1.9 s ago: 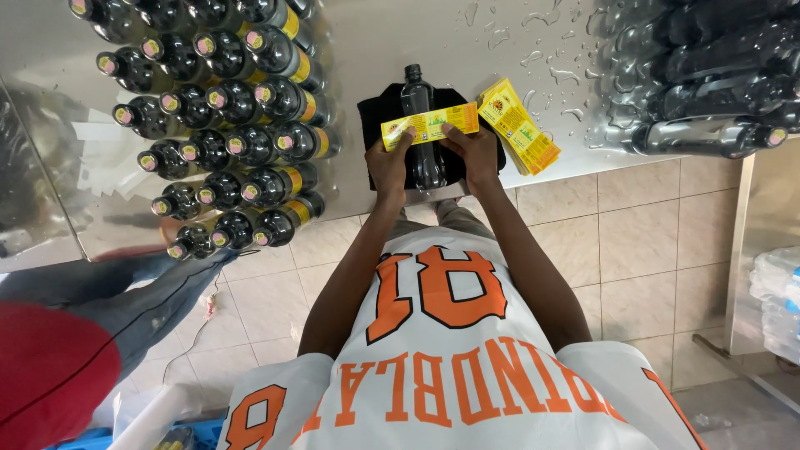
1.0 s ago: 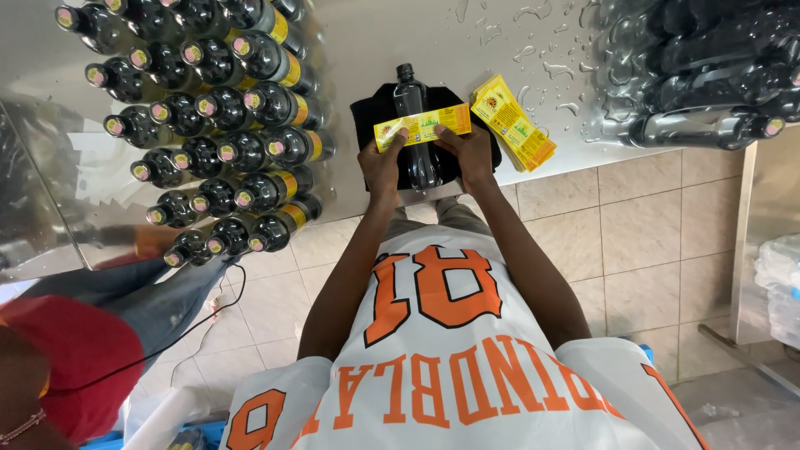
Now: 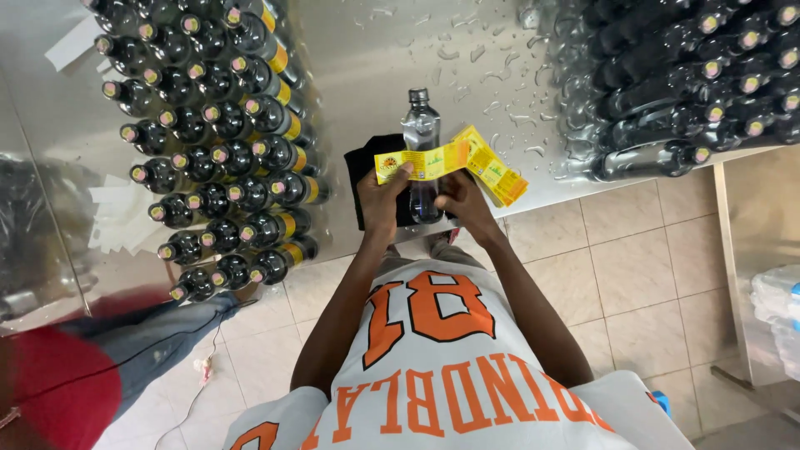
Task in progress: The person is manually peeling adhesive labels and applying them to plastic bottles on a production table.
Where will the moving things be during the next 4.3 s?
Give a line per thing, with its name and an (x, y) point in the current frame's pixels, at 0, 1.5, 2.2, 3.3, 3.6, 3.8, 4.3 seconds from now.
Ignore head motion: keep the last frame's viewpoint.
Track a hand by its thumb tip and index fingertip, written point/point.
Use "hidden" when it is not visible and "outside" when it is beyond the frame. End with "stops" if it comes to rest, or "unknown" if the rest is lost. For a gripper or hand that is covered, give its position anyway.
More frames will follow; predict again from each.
clear plastic bottle: (424, 159) (416, 164) (416, 167) (408, 174) (406, 174) (410, 169) (400, 173)
yellow adhesive label: (424, 162) (430, 172) (426, 173) (417, 179) (415, 180) (419, 176) (412, 176)
left hand: (416, 162)/(409, 169) (387, 144)/(392, 123) (422, 174)/(382, 131) (421, 186)/(382, 143) (415, 175)/(373, 131) (431, 188)/(395, 144) (424, 189)/(394, 151)
right hand: (426, 198)/(438, 165) (409, 224)/(418, 185) (416, 224)/(432, 176) (408, 225)/(437, 181) (411, 220)/(442, 178) (417, 217)/(447, 177) (416, 212)/(443, 177)

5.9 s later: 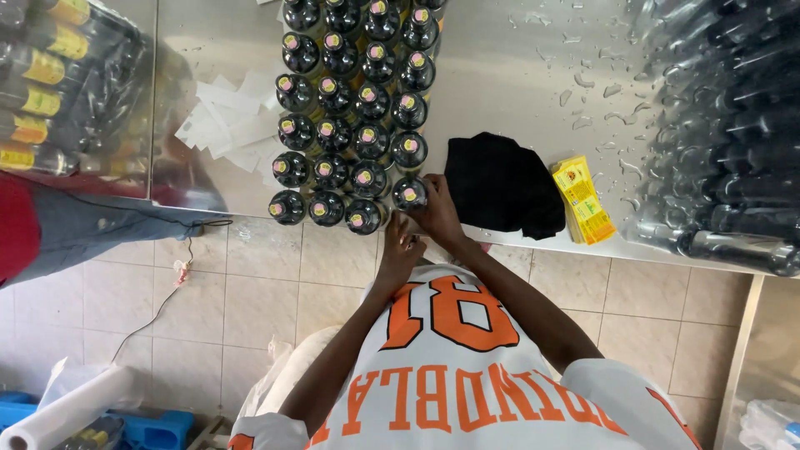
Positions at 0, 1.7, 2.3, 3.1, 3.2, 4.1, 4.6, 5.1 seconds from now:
clear plastic bottle: (409, 194) (383, 172) stops
yellow adhesive label: (411, 200) (390, 176) stops
clear plastic bottle: hidden (695, 36) (509, 164) (483, 172) (485, 170) (496, 165) stops
left hand: (425, 245)/(395, 210) (443, 208)/(441, 197) (444, 223)/(438, 203) (455, 215)/(467, 175) (466, 209)/(474, 169) (508, 190)/(534, 177) (500, 173)/(521, 231) (546, 210)/(534, 268)
right hand: (403, 207)/(417, 183) (712, 17)/(750, 21) (519, 125)/(531, 118) (484, 179)/(505, 159) (487, 189)/(506, 172) (500, 205)/(507, 193) (510, 205)/(513, 192) (517, 196)/(518, 188)

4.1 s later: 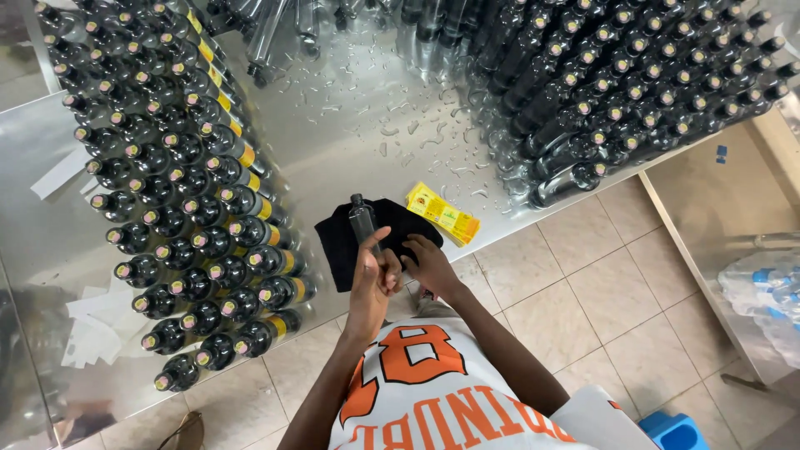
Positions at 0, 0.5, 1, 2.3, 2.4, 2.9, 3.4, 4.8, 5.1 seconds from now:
yellow adhesive label: hidden hidden hidden (436, 213) (436, 213) (436, 213) (436, 213) (429, 239) (421, 228)
left hand: (364, 258)/(387, 233) (359, 246)/(406, 277) (407, 254)/(429, 303) (407, 274)/(421, 325) (404, 272)/(418, 322) (402, 270)/(414, 317) (353, 251)/(372, 260) (408, 220)/(399, 210) (405, 219)/(401, 210)
right hand: (402, 257)/(403, 244) (408, 253)/(404, 241) (409, 243)/(407, 236) (480, 207)/(452, 216) (479, 206)/(450, 215) (492, 197)/(462, 226) (513, 207)/(502, 235) (438, 236)/(438, 223) (417, 228)/(421, 208)

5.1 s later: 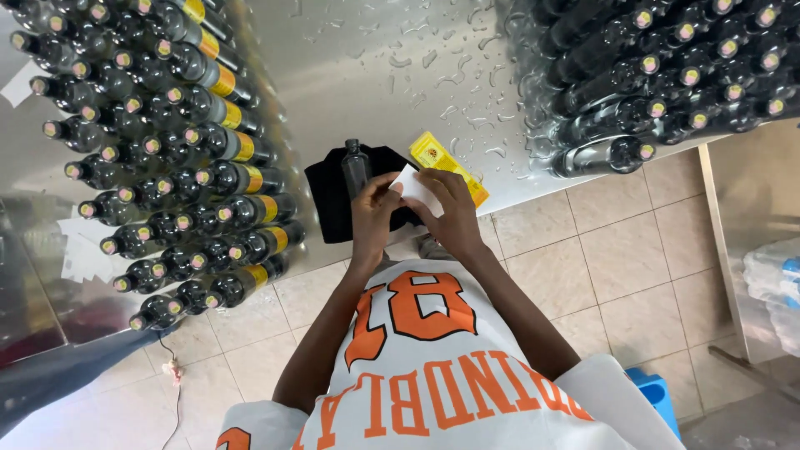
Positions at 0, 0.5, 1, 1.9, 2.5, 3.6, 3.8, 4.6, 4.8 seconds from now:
yellow adhesive label: (419, 193) (412, 224) (397, 213) (390, 192) (343, 224) (405, 172) (383, 185) (352, 252) (355, 249)
white label backing paper: (419, 193) (409, 225) (388, 213) (371, 205) (304, 225) hidden hidden hidden hidden
left hand: (399, 186)/(397, 174) (389, 201)/(389, 193) (362, 200)/(367, 185) (366, 233)/(368, 200) (287, 227)/(309, 228) (53, 297)/(51, 287) (308, 248)/(299, 218) (331, 254)/(331, 239) (332, 255)/(332, 241)
right hand: (412, 198)/(418, 176) (391, 208)/(395, 188) (418, 188)/(416, 191) (386, 199)/(385, 200) (331, 225)/(329, 224) (415, 186)/(411, 189) (384, 195)/(382, 196) (345, 202)/(370, 172) (354, 194)/(376, 162)

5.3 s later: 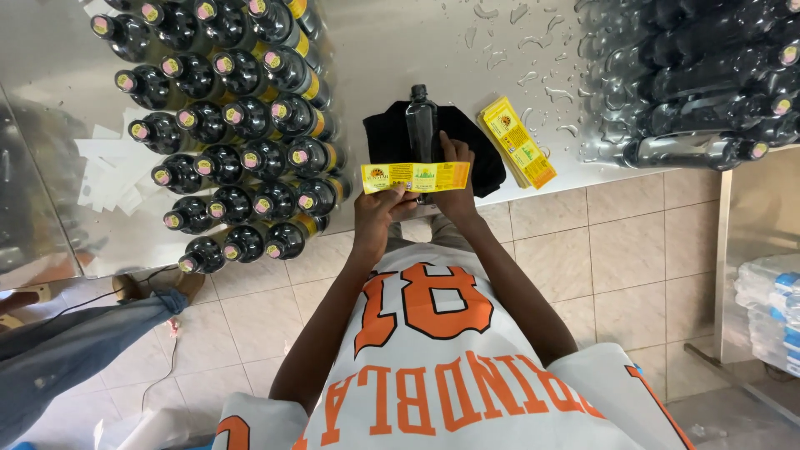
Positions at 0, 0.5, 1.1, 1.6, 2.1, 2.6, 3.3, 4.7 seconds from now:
clear plastic bottle: (422, 138) (424, 147) (424, 147) (424, 147) (424, 147) (424, 147) (424, 147) (475, 138)
yellow adhesive label: (415, 176) (428, 164) (430, 146) (429, 146) (429, 147) (430, 147) (429, 148) (487, 163)
left hand: (401, 186)/(399, 179) (411, 168)/(409, 170) (417, 150)/(415, 161) (416, 150)/(414, 161) (416, 149)/(414, 160) (417, 150)/(414, 161) (419, 150)/(415, 161) (453, 139)/(475, 127)
right hand: (413, 172)/(444, 134) (441, 159)/(448, 163) (440, 142)/(447, 143) (439, 142)/(446, 142) (438, 143)/(445, 143) (437, 143)/(445, 144) (434, 145)/(444, 145) (434, 181)/(454, 149)

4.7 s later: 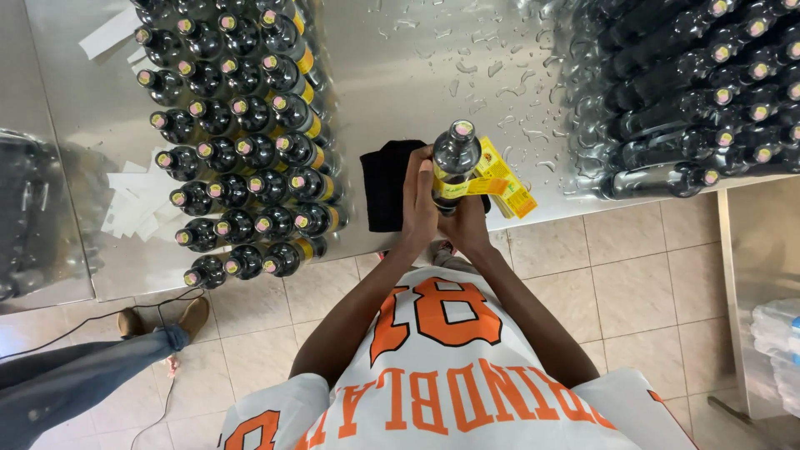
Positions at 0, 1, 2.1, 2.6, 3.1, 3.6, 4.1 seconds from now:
clear plastic bottle: (454, 166) (416, 171) (442, 161) (452, 155) (449, 153) (429, 151) (352, 258)
yellow adhesive label: (465, 188) (425, 183) (453, 168) (463, 159) (460, 154) (436, 155) hidden
left hand: (428, 162)/(449, 154) (432, 190)/(396, 153) (455, 170)/(425, 140) (460, 158)/(437, 139) (459, 143)/(431, 133) (481, 156)/(438, 140) (384, 253)/(335, 245)
right hand: (421, 207)/(439, 178) (421, 217)/(447, 187) (452, 196)/(483, 173) (467, 185)/(490, 164) (472, 178)/(489, 160) (460, 171)/(476, 151) (380, 262)/(366, 236)

